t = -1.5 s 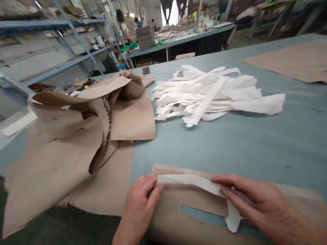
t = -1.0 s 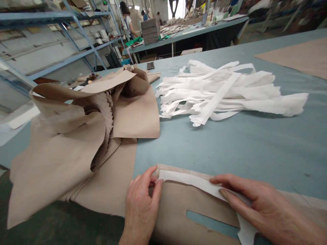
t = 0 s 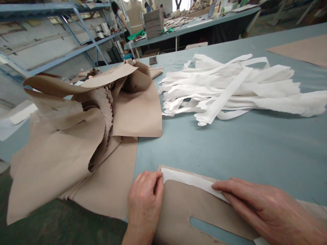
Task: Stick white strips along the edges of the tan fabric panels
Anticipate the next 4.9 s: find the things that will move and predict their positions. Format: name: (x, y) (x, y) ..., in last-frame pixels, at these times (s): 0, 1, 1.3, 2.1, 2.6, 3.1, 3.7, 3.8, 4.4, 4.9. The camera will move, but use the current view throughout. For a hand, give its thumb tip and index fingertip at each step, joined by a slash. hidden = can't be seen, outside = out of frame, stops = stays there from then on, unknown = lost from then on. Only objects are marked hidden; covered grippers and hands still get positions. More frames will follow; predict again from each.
white shaped strip: (211, 186) (209, 188) (210, 189) (210, 190) (212, 190) (216, 191) (216, 190) (216, 190) (218, 190) (220, 190)
left hand: (159, 176)/(163, 178) (157, 175)/(161, 175) (157, 174)/(161, 175) (157, 175)/(161, 175) (159, 177)/(161, 174) (161, 177)/(160, 173) (167, 178)/(160, 174) (168, 179)/(160, 175) stops
right hand: (233, 193)/(214, 196) (228, 186)/(210, 188) (227, 186)/(210, 188) (228, 187)/(212, 189) (228, 188)/(213, 191) (233, 188)/(220, 192) (236, 190)/(226, 196) (238, 189)/(227, 196) (236, 190)/(227, 195) (238, 189)/(235, 198)

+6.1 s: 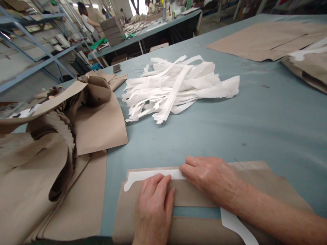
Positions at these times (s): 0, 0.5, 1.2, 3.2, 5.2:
white shaped strip: (176, 174) (193, 175) (194, 174) (208, 176) (197, 182)
tan slotted fabric panel: (189, 197) (189, 197) (189, 197) (189, 197) (185, 177)
left hand: (167, 187)/(169, 178) (170, 185)/(171, 176) (171, 187)/(169, 176) (198, 198)/(198, 175) unknown
right hand: (191, 169)/(190, 176) (218, 173)/(206, 164) (253, 165)/(238, 156) (281, 201)/(271, 186) (276, 188)/(251, 170)

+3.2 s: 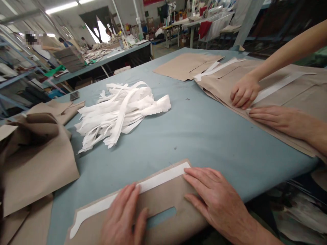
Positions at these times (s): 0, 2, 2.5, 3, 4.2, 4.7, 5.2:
white shaped strip: (143, 186) (139, 195) (131, 196) (133, 174) (154, 141) (143, 144) (146, 74)
tan slotted fabric panel: (156, 203) (150, 192) (142, 186) (143, 179) (160, 154) (156, 157) (159, 131)
right hand: (188, 188)/(183, 178) (189, 178)/(176, 169) (194, 179)/(182, 175) (195, 162)/(181, 149) (192, 134)/(182, 129) (178, 143)/(176, 143) (155, 62)/(162, 70)

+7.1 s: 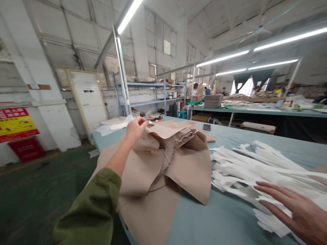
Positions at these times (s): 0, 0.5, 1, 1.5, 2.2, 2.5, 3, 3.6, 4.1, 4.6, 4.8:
tan slotted fabric panel: (137, 169) (120, 164) (120, 165) (122, 165) (121, 159) (117, 170) (118, 174) (117, 165) (117, 166) (116, 164) (115, 160)
left hand: (148, 125)/(148, 126) (160, 159)/(156, 153) (162, 166)/(157, 162) (149, 182)/(147, 178) (111, 177)/(114, 176) (101, 204)/(106, 200) (115, 205)/(116, 203) (142, 168)/(142, 170) (146, 162)/(147, 162) (142, 157)/(141, 161) (136, 155)/(136, 159)
right hand: (254, 201)/(244, 187) (204, 193)/(200, 187) (184, 183)/(180, 180) (166, 184)/(162, 184) (147, 174)/(145, 169) (145, 174)/(142, 175) (145, 170)/(143, 173) (148, 169)/(147, 173) (148, 164)/(150, 165) (146, 159)/(149, 159) (148, 161)/(151, 160)

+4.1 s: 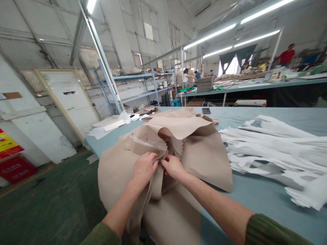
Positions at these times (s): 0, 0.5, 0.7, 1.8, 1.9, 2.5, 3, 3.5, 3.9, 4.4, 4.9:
tan slotted fabric panel: (123, 170) (121, 168) (119, 165) (109, 171) (109, 171) (111, 174) (113, 173) (115, 174) (119, 180) (110, 167) (52, 204)
left hand: (156, 160)/(157, 159) (151, 156)/(150, 161) (144, 154)/(145, 159) (54, 157)/(54, 161) (63, 153)/(66, 158) (112, 147)/(110, 146) (99, 152)/(101, 154) (125, 134)/(124, 133) (128, 149)/(126, 148) (100, 139)/(96, 137) (56, 180)/(37, 193)
right hand: (158, 162)/(160, 161) (155, 156)/(158, 156) (158, 158)/(160, 156) (164, 159)/(166, 157) unknown

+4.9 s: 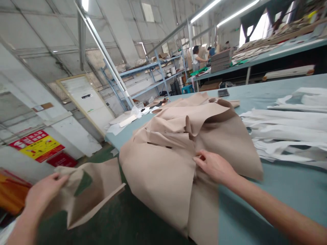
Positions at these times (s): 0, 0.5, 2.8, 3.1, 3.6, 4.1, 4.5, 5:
tan slotted fabric panel: (87, 191) outside outside hidden hidden hidden hidden hidden
left hand: (87, 173)/(76, 182) (200, 196)/(186, 187) outside outside (319, 102)/(302, 95) outside outside unknown
right hand: (197, 158)/(197, 159) outside/(216, 240) unknown

